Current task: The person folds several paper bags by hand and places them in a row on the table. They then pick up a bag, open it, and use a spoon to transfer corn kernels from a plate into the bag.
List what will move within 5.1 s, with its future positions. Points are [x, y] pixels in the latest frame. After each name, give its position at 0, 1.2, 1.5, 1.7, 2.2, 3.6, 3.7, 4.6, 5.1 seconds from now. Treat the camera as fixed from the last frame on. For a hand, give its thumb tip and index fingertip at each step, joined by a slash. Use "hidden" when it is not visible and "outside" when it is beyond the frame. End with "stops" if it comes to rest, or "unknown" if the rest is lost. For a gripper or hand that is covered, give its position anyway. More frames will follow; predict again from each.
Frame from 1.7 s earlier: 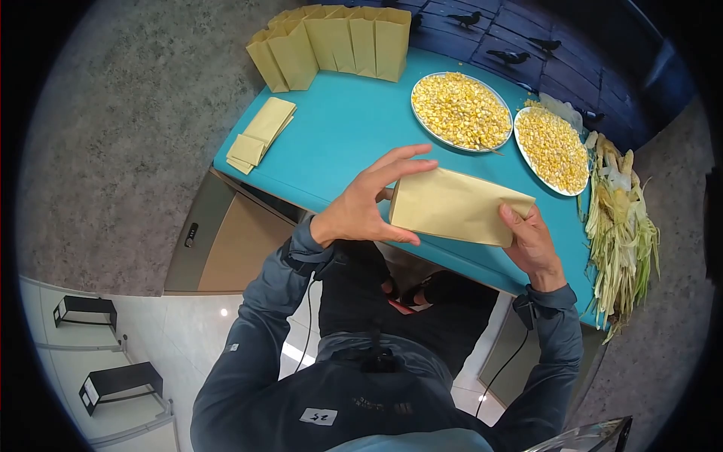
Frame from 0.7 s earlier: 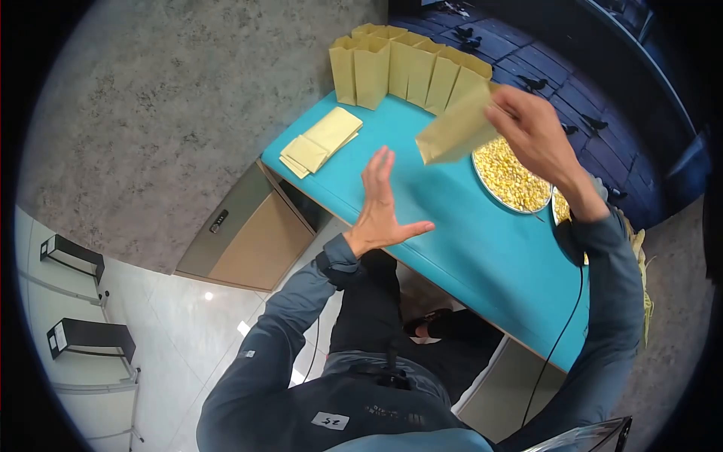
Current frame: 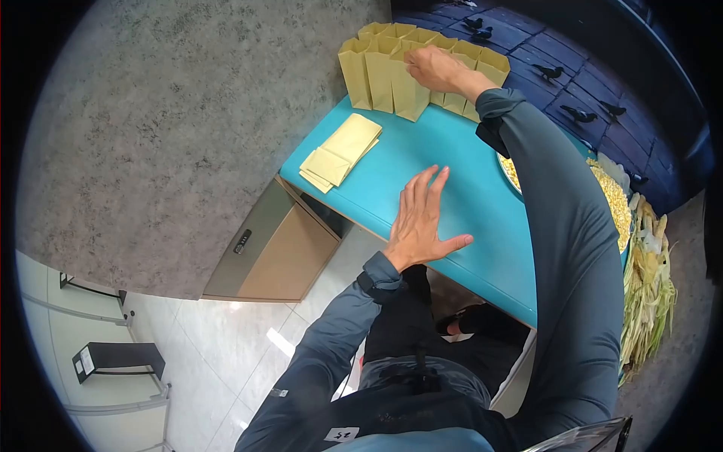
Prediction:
tan paper bag: [341, 150] [341, 150] [335, 153] [337, 149] [471, 178] [534, 259] [535, 260] [536, 271] [539, 271]
left hand: [472, 239]/[445, 169] [447, 242]/[444, 219] [448, 242]/[450, 213] [445, 237]/[446, 212] [446, 204]/[476, 194] [520, 253]/[500, 190] [523, 256]/[503, 195] [521, 283]/[514, 211] [517, 285]/[512, 208]
right hand: [411, 66]/[413, 67] [338, 156]/[342, 135] [332, 169]/[345, 151] [345, 161]/[355, 152] [489, 235]/[498, 227] [564, 275]/[562, 261] [567, 274]/[564, 262] [572, 279]/[568, 267] [574, 279]/[570, 269]

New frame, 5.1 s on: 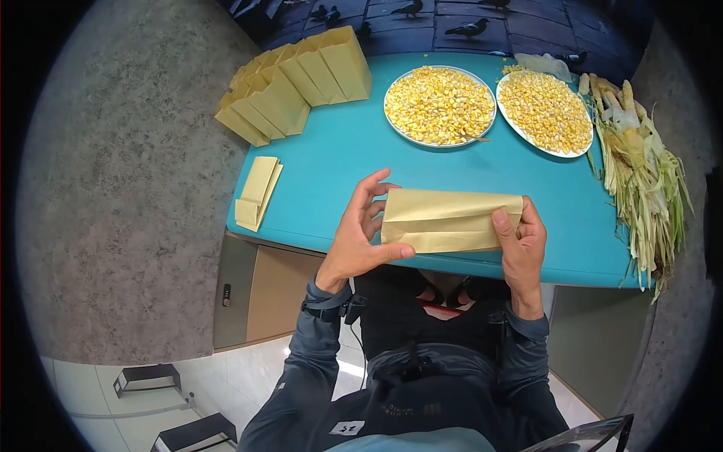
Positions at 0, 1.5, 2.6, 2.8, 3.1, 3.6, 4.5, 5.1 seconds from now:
tan paper bag: [451, 221] [449, 217] [442, 216] [441, 212] [438, 213] [437, 216] [443, 228] [442, 231]
left hand: [416, 251]/[386, 172] [403, 254]/[385, 177] [403, 261]/[380, 176] [402, 259]/[375, 170] [358, 204]/[373, 175] [368, 213]/[380, 182] [390, 251]/[389, 183] [396, 254]/[393, 188]
right hand: [498, 213]/[494, 201] [495, 223]/[487, 206] [492, 239]/[487, 208] [484, 233]/[484, 208] [473, 245]/[475, 219] [484, 250]/[480, 214] [489, 243]/[484, 217] [486, 243]/[482, 219]

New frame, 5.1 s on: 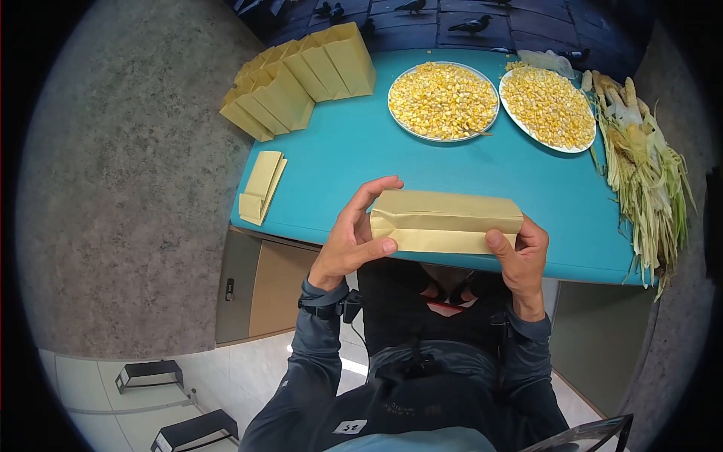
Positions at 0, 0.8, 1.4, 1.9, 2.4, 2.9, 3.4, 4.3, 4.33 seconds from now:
tan paper bag: [445, 221] [446, 223] [437, 220] [434, 208] [438, 219] [435, 222] [433, 223] [418, 187] [415, 185]
left hand: [399, 245]/[396, 179] [402, 257]/[395, 181] [359, 193]/[387, 162] [378, 210]/[381, 170] [390, 210]/[393, 183] [393, 241]/[388, 185] [394, 232]/[383, 172] [367, 230]/[355, 176] [365, 230]/[351, 177]
right hand: [489, 235]/[485, 211] [483, 240]/[477, 224] [456, 269]/[448, 239] [466, 264]/[456, 228] [463, 240]/[454, 225] [474, 236]/[458, 225] [462, 276]/[451, 234] [464, 196]/[460, 185] [460, 192]/[457, 182]

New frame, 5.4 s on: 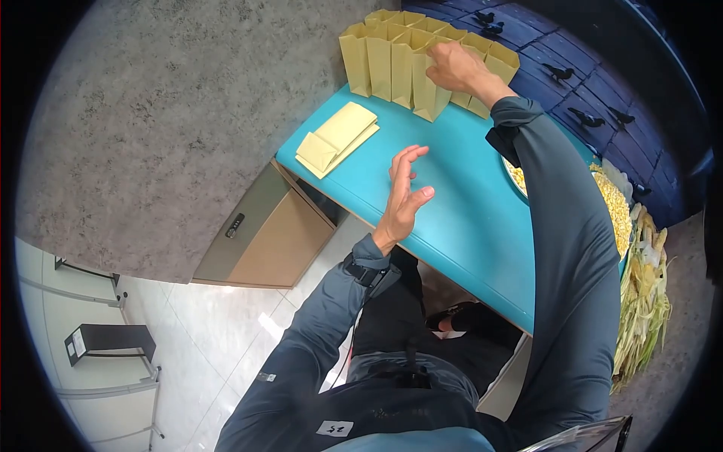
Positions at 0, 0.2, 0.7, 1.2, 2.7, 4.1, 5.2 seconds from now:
tan paper bag: [336, 138] [336, 138] [336, 138] [336, 138] [472, 189] [509, 248] [500, 266]
left hand: [431, 191]/[423, 149] [431, 191]/[425, 150] [431, 193]/[434, 160] [420, 198]/[427, 190] [479, 242]/[490, 206] [515, 280]/[511, 201] [485, 207]/[502, 218]
right hand: [437, 68]/[437, 62] [440, 66]/[439, 60] [437, 63]/[434, 50] [395, 76]/[401, 57] [518, 252]/[527, 228] [562, 281]/[555, 263] [533, 323]/[539, 303]

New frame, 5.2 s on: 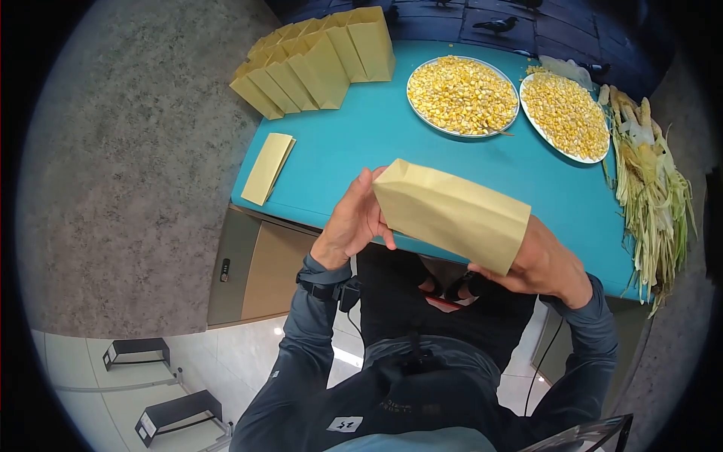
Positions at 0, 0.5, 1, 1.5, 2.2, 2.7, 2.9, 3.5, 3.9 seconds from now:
left hand: [362, 169]/[409, 168] [381, 190]/[406, 176] [400, 217]/[408, 168] [408, 209]/[413, 179] [400, 210]/[412, 169] [415, 227]/[409, 166] stops
right hand: [477, 268]/[469, 243] [484, 276]/[472, 223] [495, 214]/[482, 201] [491, 220]/[482, 205] [484, 240]/[482, 209] [483, 248]/[479, 211] stops

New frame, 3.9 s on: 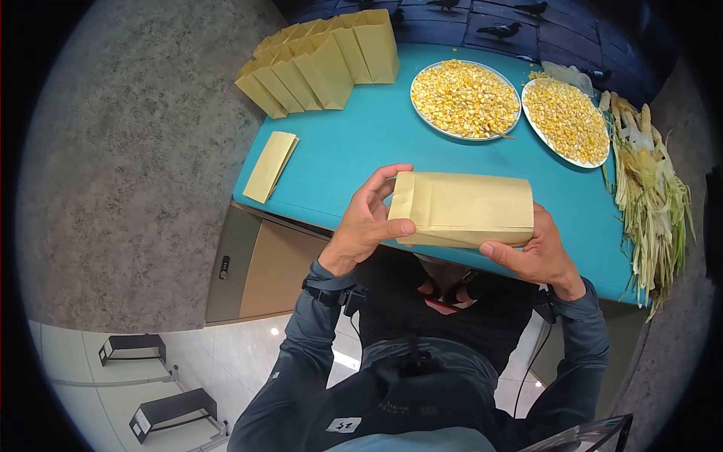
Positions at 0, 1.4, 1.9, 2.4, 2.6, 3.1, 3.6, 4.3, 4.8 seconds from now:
tan paper bag: [462, 209] [461, 199] [467, 187] [454, 197] [449, 194] [426, 165] [379, 127] [339, 75] [338, 75]
left hand: [417, 228]/[409, 167] [400, 221]/[405, 161] [384, 212]/[390, 149] [397, 217]/[400, 156] [400, 243]/[403, 167] [407, 236]/[368, 165] [379, 210]/[312, 136] [387, 194]/[325, 135] [385, 191]/[331, 137]
right hand: [483, 251]/[479, 213] [512, 201]/[492, 189] [505, 217]/[499, 200] [508, 181]/[485, 180] [498, 182]/[476, 178] [488, 160]/[479, 165] [414, 106]/[425, 107] [330, 58]/[328, 57] [328, 58]/[323, 55]

